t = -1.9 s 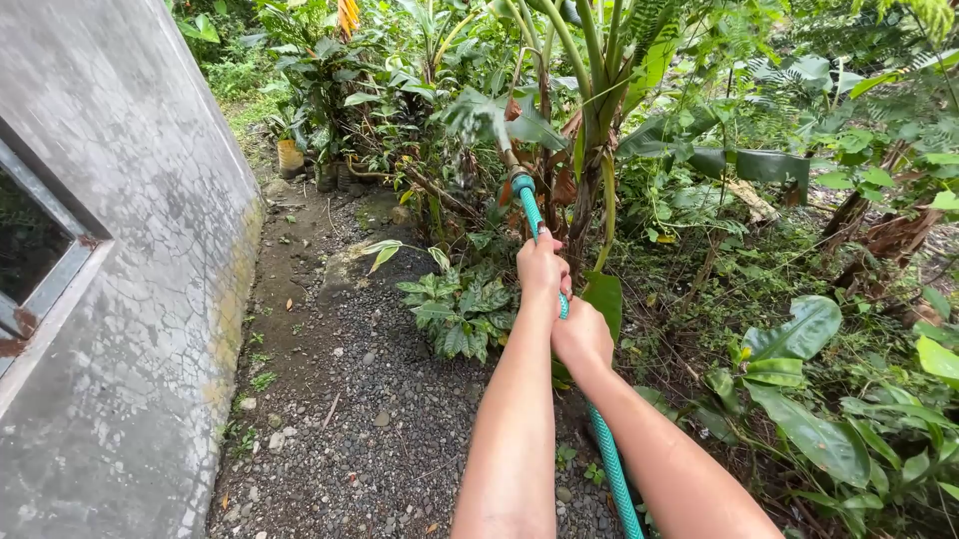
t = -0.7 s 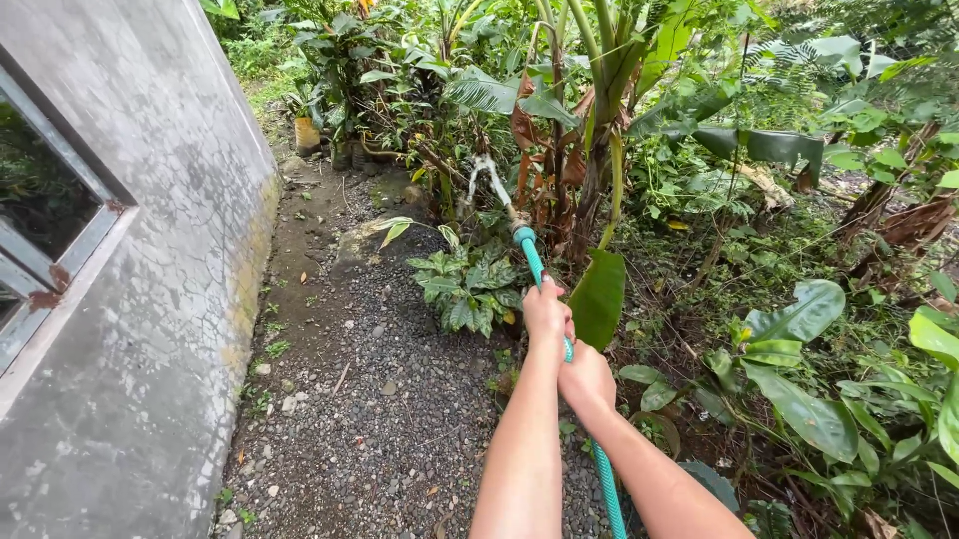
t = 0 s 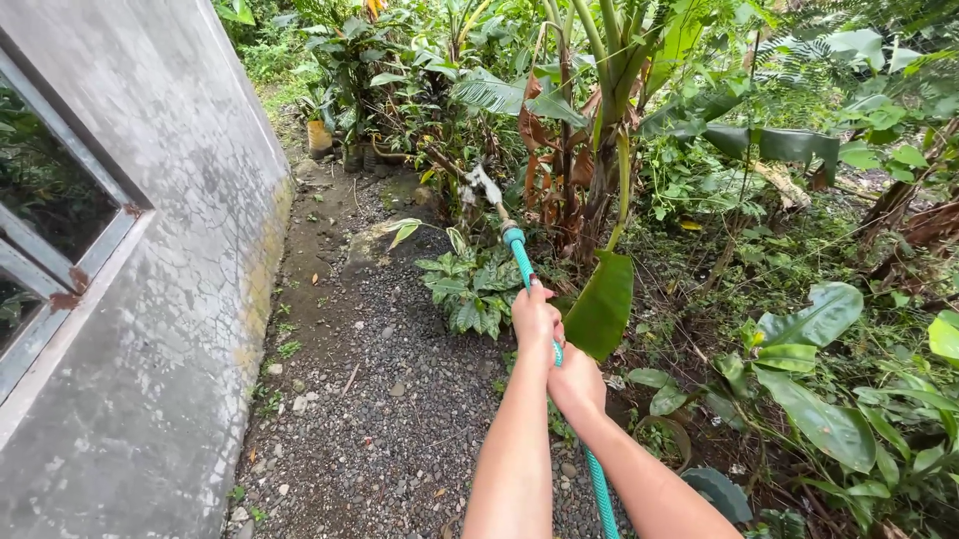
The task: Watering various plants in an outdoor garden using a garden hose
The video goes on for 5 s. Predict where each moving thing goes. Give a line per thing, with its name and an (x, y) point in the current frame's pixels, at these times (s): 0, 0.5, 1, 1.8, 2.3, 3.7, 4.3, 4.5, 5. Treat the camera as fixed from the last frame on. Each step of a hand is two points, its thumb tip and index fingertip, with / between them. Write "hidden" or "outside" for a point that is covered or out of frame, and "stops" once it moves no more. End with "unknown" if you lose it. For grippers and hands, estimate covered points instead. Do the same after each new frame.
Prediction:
teal garden hose with nozzle: (523, 264) (515, 251) (535, 302) (538, 367) (516, 391) (540, 436) (568, 431) (577, 427) (586, 441)
left hand: (534, 285)/(551, 297) (526, 274)/(543, 286) (544, 322)/(562, 336) (545, 387)/(565, 404) (525, 410)/(548, 431) (552, 466)/(573, 486) (580, 471)/(594, 496) (592, 467)/(602, 491) (604, 480)/(613, 503)
right hand: (548, 353)/(550, 361) (541, 342)/(541, 347) (561, 396)/(564, 412) (565, 468)/(567, 485) (547, 502)/(547, 518) (546, 344)/(536, 365) (543, 342)/(536, 351) (545, 347)/(544, 348) (546, 359)/(562, 369)

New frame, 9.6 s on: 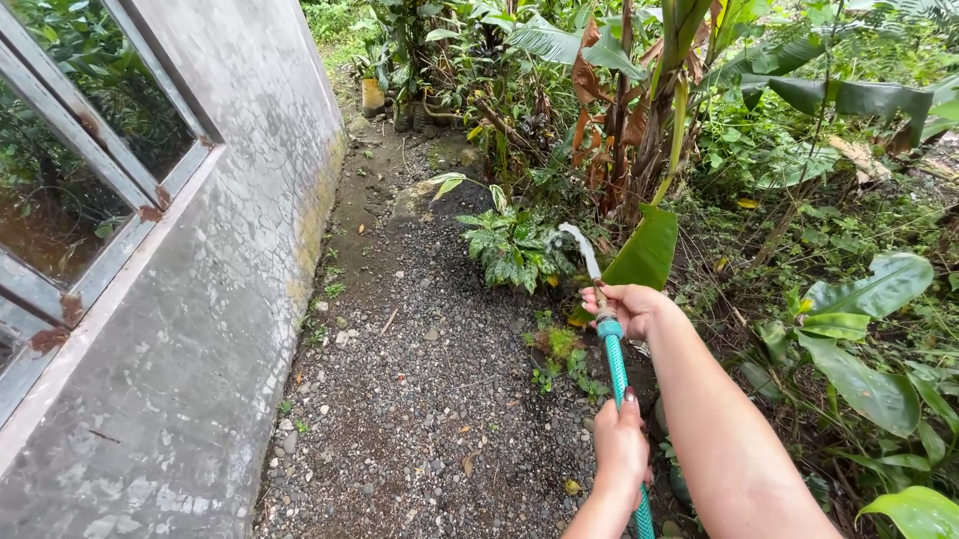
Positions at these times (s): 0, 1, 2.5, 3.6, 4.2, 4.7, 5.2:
teal garden hose with nozzle: (616, 365) (617, 380) (616, 390) (637, 442) (615, 456) (616, 485) (592, 464)
left hand: (627, 393)/(635, 422) (630, 406)/(638, 438) (623, 419)/(638, 447) (646, 468)/(665, 499) (618, 480)/(646, 501) (619, 509)/outside (596, 488)/(622, 515)
right hand: (600, 288)/(586, 292) (600, 302)/(584, 301) (595, 316)/(589, 314) (606, 370)/(593, 381) (621, 444)/(593, 466) (627, 450)/(598, 465) (608, 463)/(564, 488)

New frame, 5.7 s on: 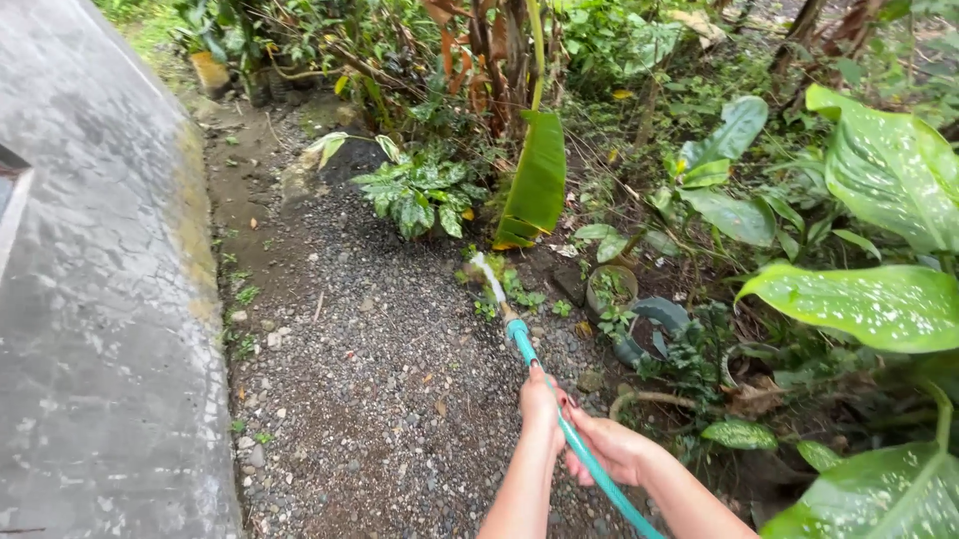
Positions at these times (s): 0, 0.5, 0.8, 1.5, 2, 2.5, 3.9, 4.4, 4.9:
teal garden hose with nozzle: (526, 349) (536, 373) (570, 398) (715, 412) (708, 375) (707, 365) (679, 464) (698, 505) outside
left hand: (532, 367)/(554, 383) (538, 392)/(562, 406) (565, 408)/(588, 427) (689, 418)/(714, 456) (687, 381)/(708, 424) (690, 375)/(709, 419) (653, 463)/(672, 503) (675, 504)/outside outside
right hand: (567, 407)/(561, 448) (575, 432)/(579, 480) (607, 465)/(613, 513) (750, 510)/outside (720, 459)/(681, 510) (716, 450)/(679, 498) outside outside outside

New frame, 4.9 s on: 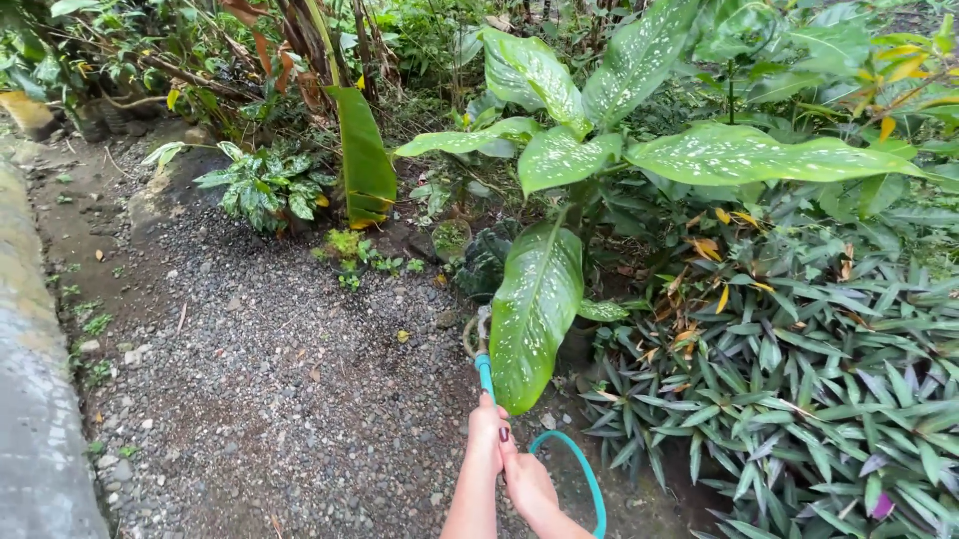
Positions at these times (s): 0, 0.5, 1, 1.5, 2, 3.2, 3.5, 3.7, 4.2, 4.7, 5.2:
teal garden hose with nozzle: (487, 380) (563, 412) (561, 398) (561, 398) (594, 367) (639, 360) (654, 378) (664, 388) (676, 404) (670, 417) (659, 421)
left hand: (482, 394)/(504, 415) (551, 421)/(574, 448) (549, 408)/(575, 434) (548, 407)/(571, 436) (578, 374)/(597, 409) (619, 366)/(646, 403) (635, 383)/(662, 421) (643, 393)/(670, 431) (652, 410)/(679, 448) (645, 422)/(675, 462) (635, 423)/(665, 461)
right hand: (506, 430)/(505, 492) (588, 470)/(583, 527) (596, 462)/(597, 518) (588, 462)/(576, 517) (605, 434)/(586, 490) (678, 438)/(659, 495) (697, 461)/(675, 518) (709, 473)/(675, 525) (725, 493)/outside (721, 507)/outside (717, 509)/outside

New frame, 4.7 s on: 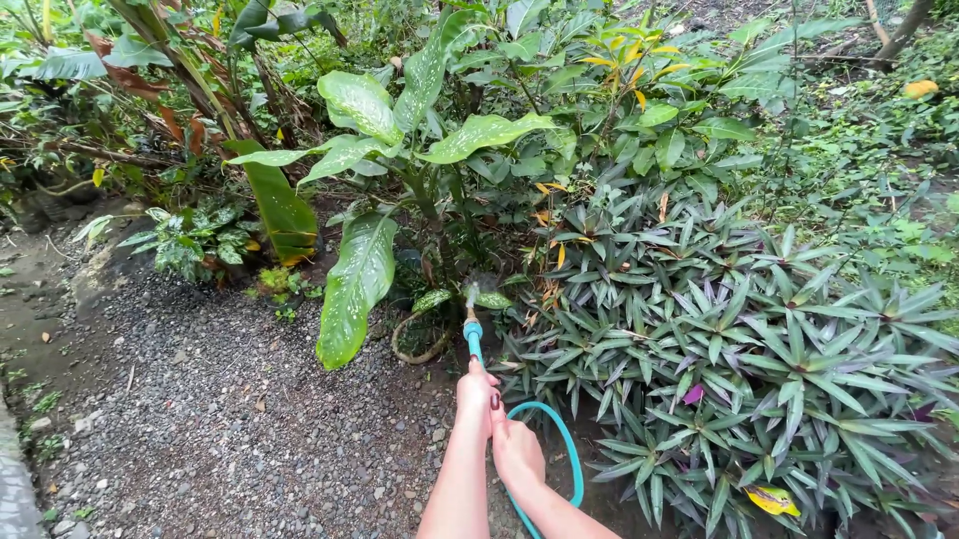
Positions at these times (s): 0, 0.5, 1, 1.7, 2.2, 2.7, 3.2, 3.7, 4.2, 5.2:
teal garden hose with nozzle: (475, 346) (467, 350) (479, 366) (492, 360) (472, 376) (456, 391) (498, 416) (516, 433) (534, 440) (637, 347)
left hand: (471, 358)/(495, 384) (464, 361)/(489, 385) (474, 375)/(499, 400) (490, 369)/(517, 394) (481, 383)/(506, 412) (460, 397)/(489, 423) (494, 423)/(519, 454) (509, 439)/(535, 471) (532, 442)/(563, 472) (624, 358)/(650, 394)
right hand: (497, 398)/(495, 451) (493, 400)/(494, 454) (501, 413)/(505, 469) (519, 412)/(523, 466) (492, 442)/(488, 489) (473, 470)/(470, 512) (513, 489)/outside (538, 505)/outside (568, 529)/outside (676, 458)/(650, 496)

